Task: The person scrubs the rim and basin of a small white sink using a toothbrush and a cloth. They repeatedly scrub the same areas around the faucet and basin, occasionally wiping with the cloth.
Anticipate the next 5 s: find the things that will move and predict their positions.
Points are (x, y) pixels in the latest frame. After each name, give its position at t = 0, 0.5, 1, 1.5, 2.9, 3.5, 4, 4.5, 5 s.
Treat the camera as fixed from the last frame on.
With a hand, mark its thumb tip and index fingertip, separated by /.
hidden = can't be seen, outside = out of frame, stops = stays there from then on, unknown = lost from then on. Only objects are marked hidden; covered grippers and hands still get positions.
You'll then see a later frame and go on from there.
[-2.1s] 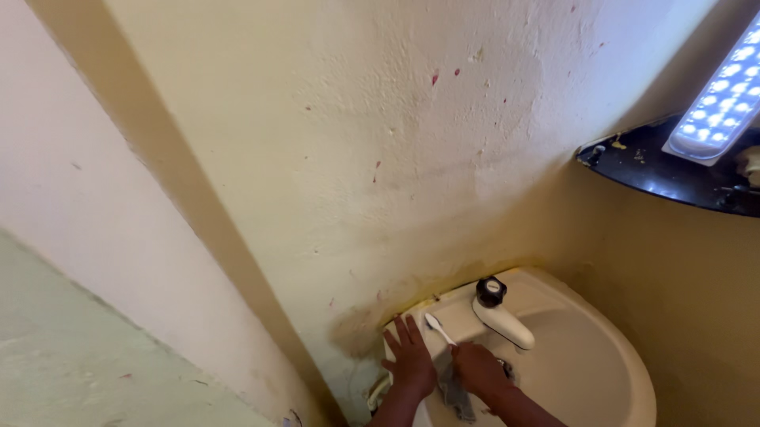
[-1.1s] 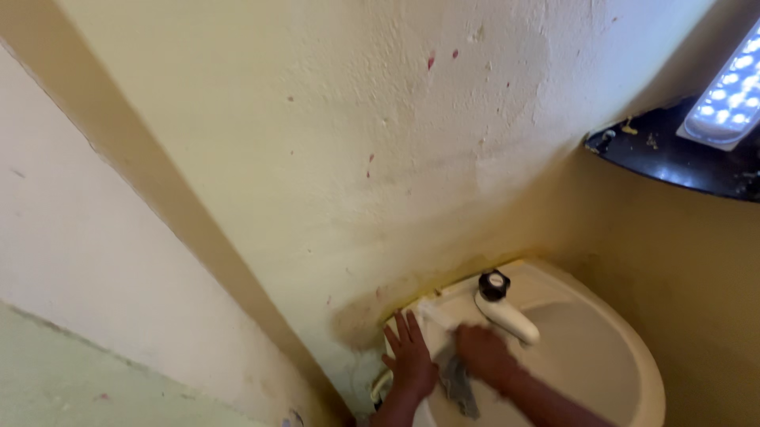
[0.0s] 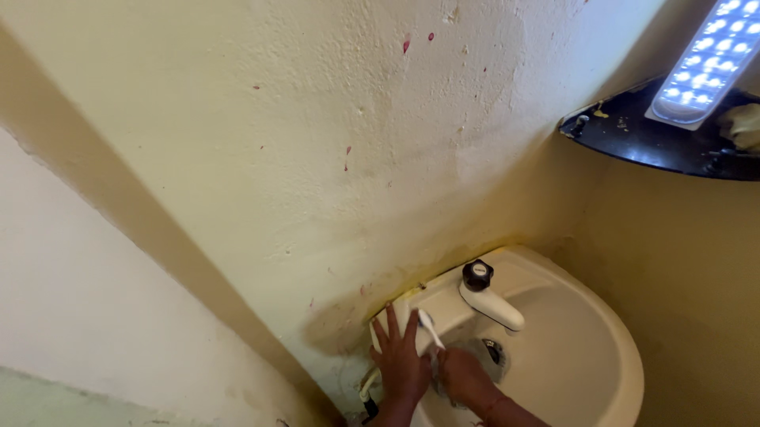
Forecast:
white and blue toothbrush: (438, 342) (442, 365) (475, 320) (468, 314) (479, 329) (476, 327) (470, 317) (458, 336) (427, 330)
left hand: (429, 358)/(411, 308) (427, 390)/(389, 334) (426, 398)/(390, 339) (421, 373)/(395, 321) (422, 363)/(397, 324) (420, 362)/(396, 321) (422, 363)/(397, 325) (443, 348)/(431, 338) (429, 329)/(434, 341)
right hand: (440, 353)/(445, 368) (443, 370)/(455, 389) (475, 334)/(483, 346) (468, 330)/(472, 332) (478, 341)/(480, 344) (478, 343)/(479, 340) (466, 323)/(474, 333) (459, 342)/(463, 358) (488, 327)/(498, 295)

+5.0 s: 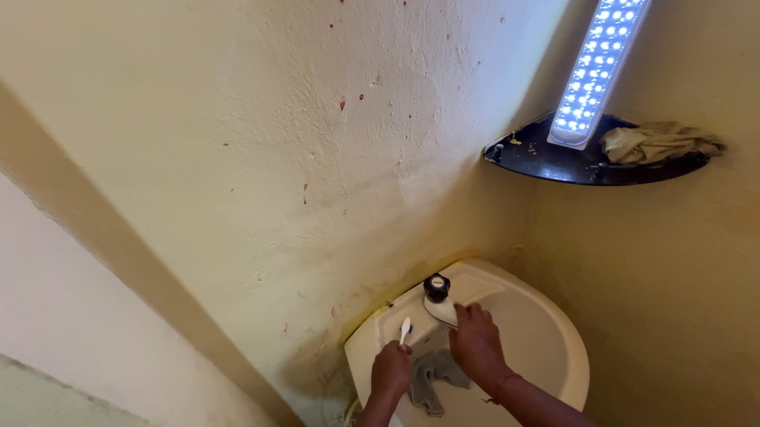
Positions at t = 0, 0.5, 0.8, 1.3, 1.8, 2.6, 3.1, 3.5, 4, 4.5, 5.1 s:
white and blue toothbrush: (400, 345) (411, 318) (405, 338) (405, 333) (408, 335) (416, 337) (419, 335) (417, 335) (448, 377) (509, 373) (487, 313)
left hand: (402, 344)/(408, 355) (420, 309)/(418, 317) (418, 322)/(414, 331) (422, 311)/(418, 320) (424, 310)/(422, 321) (431, 318)/(431, 329) (429, 320)/(428, 326) (426, 319)/(427, 327) (455, 373)/(460, 389) (478, 349)/(480, 369) (446, 295)/(445, 282)
right hand: (452, 332)/(456, 302) (458, 329)/(465, 304) (458, 326)/(464, 303) (458, 327)/(464, 304) (460, 327)/(466, 302) (457, 324)/(464, 301) (456, 325)/(464, 303) (455, 327)/(461, 303) (457, 339)/(461, 305) (515, 381)/(514, 396) (504, 324)/(487, 307)

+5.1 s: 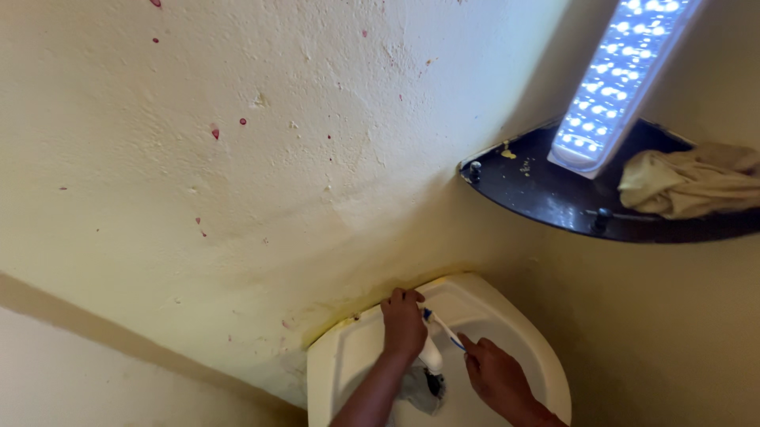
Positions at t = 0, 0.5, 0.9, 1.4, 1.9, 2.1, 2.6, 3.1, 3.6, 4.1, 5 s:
white and blue toothbrush: (457, 342) (453, 342) (453, 337) (455, 346) (449, 335) (452, 336) (451, 334) (448, 335) (486, 328) (472, 319) (443, 293)
left hand: (420, 312)/(421, 297) (417, 316)/(403, 289) (418, 327)/(418, 303) (411, 325)/(411, 299) (407, 330)/(403, 306) (411, 331)/(404, 302) (414, 328)/(405, 302) (409, 325)/(401, 302) (411, 324)/(401, 303) (416, 325)/(405, 303) (409, 333)/(395, 297)
right hand: (472, 359)/(460, 335) (474, 362)/(453, 333) (487, 366)/(457, 333) (481, 369)/(455, 332) (474, 360)/(452, 328) (472, 357)/(449, 323) (479, 359)/(451, 323) (477, 363)/(453, 325) (502, 354)/(487, 312) (491, 356)/(475, 311) (457, 288)/(446, 285)

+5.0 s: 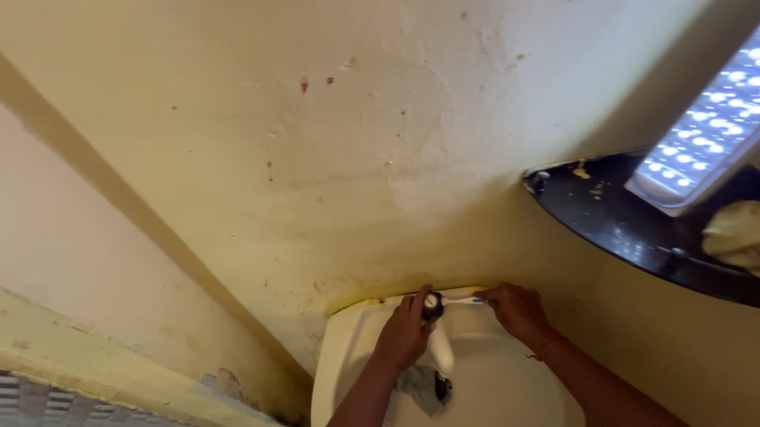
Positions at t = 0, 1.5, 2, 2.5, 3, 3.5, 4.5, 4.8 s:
white and blue toothbrush: (473, 301) (446, 298) (463, 309) (495, 319) (495, 343) (515, 334) (488, 396) (500, 363)
left hand: (429, 328)/(424, 290) (411, 353)/(407, 312) (410, 353)/(411, 314) (409, 349)/(412, 309) (406, 346)/(410, 309) (401, 345)/(414, 313) (405, 358)/(414, 314) (400, 371)/(415, 326)
right hand: (488, 300)/(477, 294) (465, 297)/(466, 291) (484, 297)/(480, 306) (499, 329)/(501, 335) (496, 357)/(501, 361) (517, 336)/(526, 343) (488, 399)/(495, 415) (509, 406)/(506, 362)

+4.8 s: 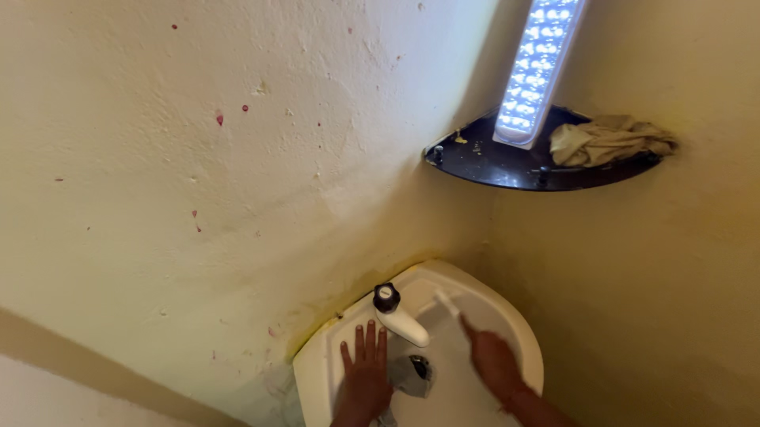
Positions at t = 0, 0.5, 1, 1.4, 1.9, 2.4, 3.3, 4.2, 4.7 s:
white and blue toothbrush: (460, 317) (455, 386) (464, 354) (448, 403) (399, 400) (384, 414) (343, 349) outside (467, 399)
grey cloth: (404, 378) (398, 355) (430, 378) (433, 394) (387, 398) (374, 406) (338, 349) outside (436, 402)
left hand: (385, 375)/(379, 326) (391, 403)/(382, 364) outside/(448, 409) (361, 410)/(353, 371) (346, 406)/(320, 376) (317, 416)/(322, 375) outside/(310, 408) outside/(357, 405) (392, 417)/(377, 419)
right hand: (483, 345)/(463, 313) (464, 387)/(466, 388) (474, 360)/(459, 344) (460, 404)/(457, 401) (406, 416)/(406, 410) outside/(388, 420) (372, 358)/(343, 339) outside (486, 410)/(483, 406)

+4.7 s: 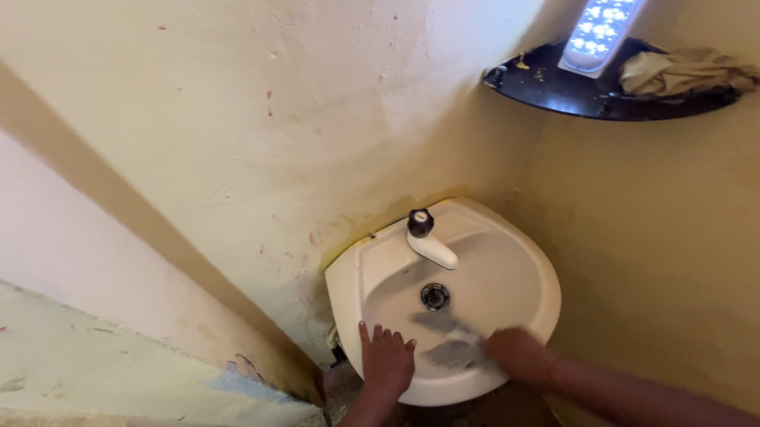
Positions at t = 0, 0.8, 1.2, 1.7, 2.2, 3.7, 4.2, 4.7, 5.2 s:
white and blue toothbrush: (481, 340) (476, 359) (421, 341) (447, 341) (449, 323) (456, 334) (415, 325) (436, 312) (424, 325)
grey cloth: (451, 339) (447, 347) (411, 337) (416, 322) (433, 305) (437, 306) (398, 311) (408, 299) (408, 294)
left hand: (412, 342)/(396, 344) (407, 333)/(405, 305) (389, 325)/(358, 300) (388, 320)/(360, 292) (382, 315)/(358, 294) stops
right hand: (499, 352)/(496, 349) (486, 360)/(484, 361) (436, 348)/(431, 343) (471, 346)/(447, 327) (470, 339)/(457, 320) (465, 340)/(457, 333) (418, 335)/(412, 331) (449, 331)/(437, 304) (417, 317)/(414, 305)

